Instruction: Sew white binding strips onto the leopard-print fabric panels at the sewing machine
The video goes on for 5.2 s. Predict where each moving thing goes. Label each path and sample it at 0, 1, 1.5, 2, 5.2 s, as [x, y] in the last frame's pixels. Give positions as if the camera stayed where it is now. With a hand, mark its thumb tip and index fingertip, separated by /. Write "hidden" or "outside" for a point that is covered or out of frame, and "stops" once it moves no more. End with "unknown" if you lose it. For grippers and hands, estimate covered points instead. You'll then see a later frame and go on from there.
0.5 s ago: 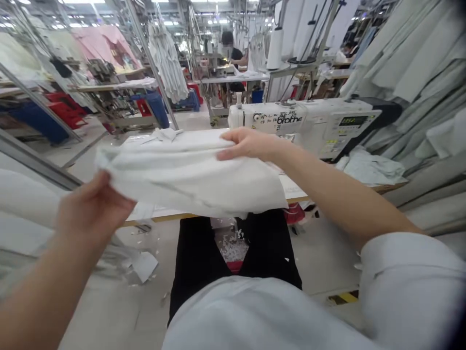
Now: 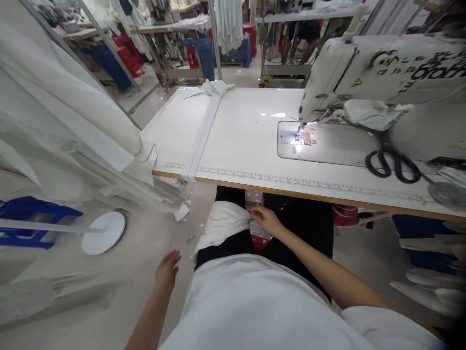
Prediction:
leopard-print fabric panel: [224, 222] [228, 219] [221, 209] [229, 112] [253, 160]
left hand: [182, 249]/[183, 251] [217, 205]/[210, 208] [165, 196]/[156, 201] [190, 152]/[199, 154] [247, 160]/[224, 168]
right hand: [248, 215]/[246, 214] [261, 210]/[262, 213] [266, 201]/[274, 200] [282, 23]/[260, 26] [306, 222]/[302, 204]

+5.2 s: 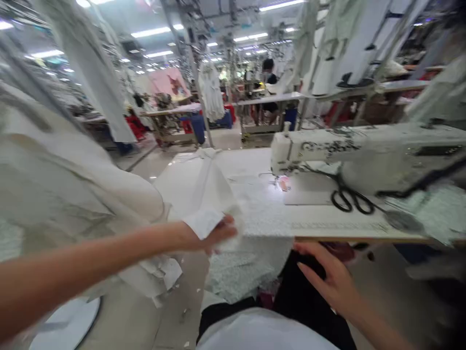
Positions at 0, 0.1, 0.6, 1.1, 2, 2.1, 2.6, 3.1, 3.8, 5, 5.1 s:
white binding strip: [205, 222] [283, 252] [338, 296] [341, 299] [347, 301] [360, 304] [335, 264] [284, 228] [281, 228] stops
left hand: [240, 222]/[224, 230] [297, 267]/[282, 273] [302, 268]/[296, 269] [294, 266]/[289, 268] [310, 271]/[310, 270] [310, 270]/[310, 272] [337, 267]/[336, 280] [278, 190]/[275, 196] [275, 188]/[273, 191] [275, 186]/[276, 186] [277, 188]/[277, 192]
right hand: [300, 267]/[293, 250] [313, 276]/[299, 237] [391, 324]/[391, 330] [413, 326]/[408, 328] [397, 317]/[388, 312] [426, 327]/[421, 320] [336, 262]/[332, 251] [293, 256]/[290, 261] [286, 272]/[287, 283] [284, 262]/[281, 276] [283, 262]/[282, 277]

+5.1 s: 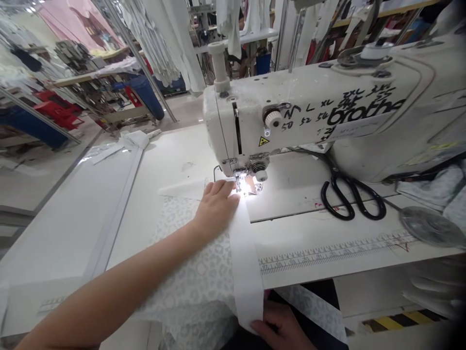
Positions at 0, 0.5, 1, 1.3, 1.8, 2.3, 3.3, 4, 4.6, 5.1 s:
leopard-print fabric panel: [193, 262] [193, 259] [194, 258] [194, 262] [192, 254] [187, 253] [183, 252] [179, 237] [176, 238] [183, 246]
white binding strip: [246, 261] [245, 253] [244, 252] [246, 253] [246, 251] [247, 250] [239, 258] [243, 236] [243, 248] [246, 268]
left hand: [236, 199]/[238, 203] [239, 212]/[241, 195] [238, 209]/[240, 192] [238, 214]/[241, 197] [238, 221]/[234, 197] [232, 226]/[230, 201] [238, 245]/[239, 216] [230, 183]/[228, 170] [243, 313]/[256, 299] outside
right hand: [254, 323]/[254, 335] [250, 312]/[254, 327] [250, 308]/[256, 323] [254, 316]/[251, 324] [265, 324]/[258, 329] [266, 332]/[265, 349] [261, 306]/[248, 318] [243, 210]/[238, 220] [258, 323]/[252, 285] outside

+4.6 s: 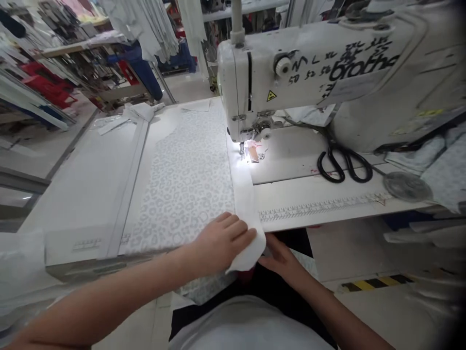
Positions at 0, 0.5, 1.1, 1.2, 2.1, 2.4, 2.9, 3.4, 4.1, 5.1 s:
leopard-print fabric panel: [186, 194] [193, 204] [194, 198] [195, 198] [194, 199] [194, 199] [186, 182] [191, 157] [186, 139] [196, 139]
white binding strip: [245, 202] [247, 217] [248, 217] [248, 217] [252, 221] [251, 219] [243, 199] [238, 166] [232, 140] [230, 141]
left hand: [245, 245]/[255, 235] [250, 289]/[261, 280] [252, 301]/[262, 297] [252, 299]/[263, 297] [242, 226]/[249, 214] [243, 227]/[249, 209] [241, 210]/[246, 191] [238, 199]/[244, 183] [232, 176]/[241, 169] [200, 131]/[191, 125]
right hand: [256, 256]/[251, 234] [261, 295]/[262, 295] [269, 297]/[274, 315] [269, 296]/[274, 313] [278, 303]/[266, 302] [281, 301]/[269, 303] [271, 260]/[258, 266] [256, 206]/[250, 214] [249, 171]/[244, 170] [255, 161]/[253, 162]

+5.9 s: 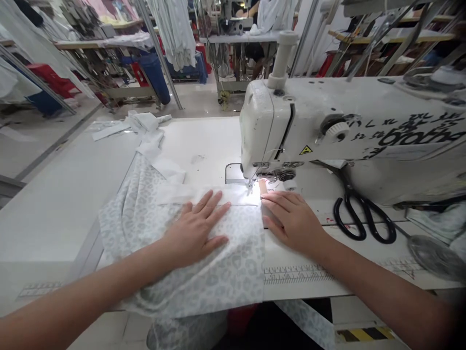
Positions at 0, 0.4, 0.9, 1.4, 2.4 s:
leopard-print fabric panel: [186, 248] [190, 246] [187, 239] [188, 237] [147, 302]
white binding strip: [197, 194] [190, 193] [189, 187] [187, 181] [155, 215]
black scissors: [357, 208] [357, 208] [357, 208] [357, 208] outside
left hand: [227, 235]/[231, 204] [248, 223]/[254, 204] [244, 215]/[252, 197] [244, 207]/[252, 191] [251, 276]/[244, 281]
right hand: [267, 215]/[260, 205] [262, 225]/[253, 209] [259, 220]/[254, 199] [290, 207]/[284, 194] outside/[304, 315]

